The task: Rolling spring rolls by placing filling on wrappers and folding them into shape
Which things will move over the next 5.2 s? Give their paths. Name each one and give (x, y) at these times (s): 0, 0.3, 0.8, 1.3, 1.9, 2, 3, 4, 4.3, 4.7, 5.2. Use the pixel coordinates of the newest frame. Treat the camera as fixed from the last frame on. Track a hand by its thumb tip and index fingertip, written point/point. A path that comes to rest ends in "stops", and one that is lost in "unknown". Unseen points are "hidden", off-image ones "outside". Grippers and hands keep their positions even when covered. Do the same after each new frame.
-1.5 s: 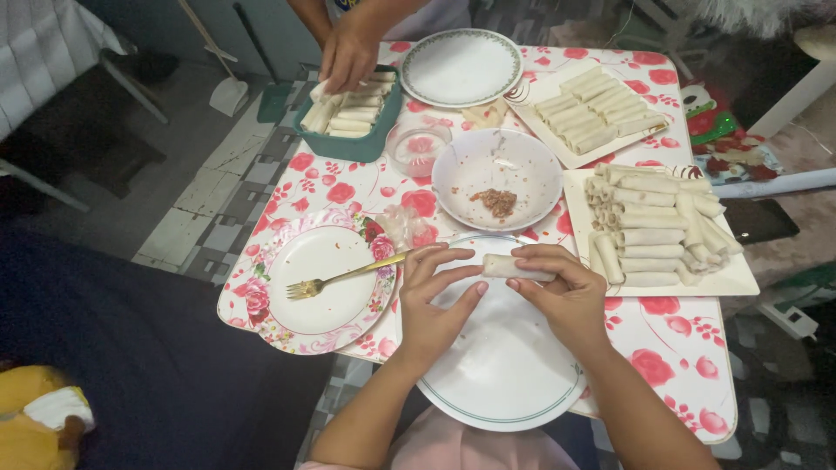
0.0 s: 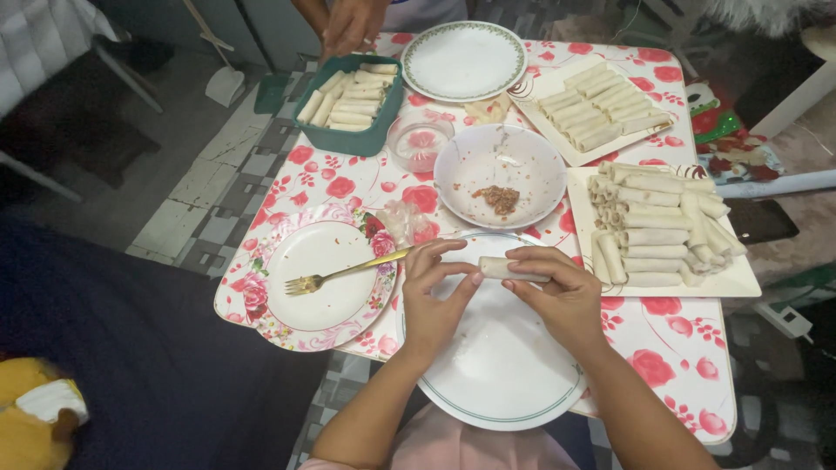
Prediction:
pale uncooked spring roll: (513, 269) (510, 270) (508, 272) (513, 267) (516, 266) (515, 265) (512, 273) (506, 289) (507, 287) (511, 275) (511, 275)
left hand: (482, 272)/(477, 271) (477, 271)/(475, 269) (486, 275)/(477, 263) (468, 266)/(468, 250) (467, 270)/(466, 260) (476, 276)/(474, 270) (477, 276)/(477, 261) (482, 296)/(485, 284) (480, 293)/(476, 284) (485, 289)/(484, 281) (484, 281)/(482, 276)
right hand: (508, 284)/(513, 267) (504, 285)/(509, 266) (500, 287)/(505, 268) (507, 283)/(512, 262) (509, 282)/(516, 263) (508, 281)/(516, 263) (508, 288)/(511, 262) (504, 299)/(497, 277) (504, 298)/(497, 276) (506, 286)/(508, 259) (501, 289)/(507, 264)

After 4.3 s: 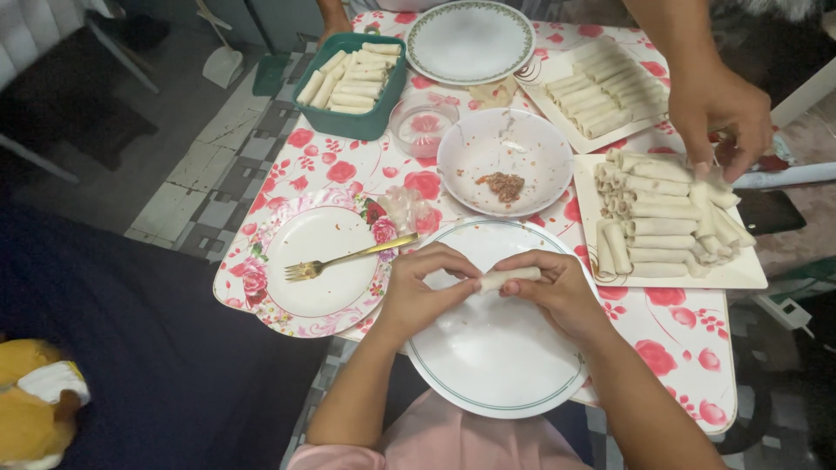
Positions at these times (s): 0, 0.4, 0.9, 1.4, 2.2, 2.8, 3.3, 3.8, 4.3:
pale uncooked spring roll: (509, 278) (514, 266) (513, 266) (507, 268) (490, 277) (487, 283) stops
left hand: (481, 284)/(478, 275) (487, 280)/(486, 272) (486, 272)/(484, 266) (482, 271)/(474, 270) (473, 278)/(469, 279) (482, 294)/(470, 250) (471, 282)/(469, 259) stops
right hand: (506, 289)/(498, 266) (508, 277)/(511, 249) (503, 280)/(509, 254) (499, 285)/(504, 262) (496, 291)/(497, 278) (492, 296)/(494, 273) (491, 292)/(495, 263) (493, 294)/(492, 273) (499, 289)/(494, 265)

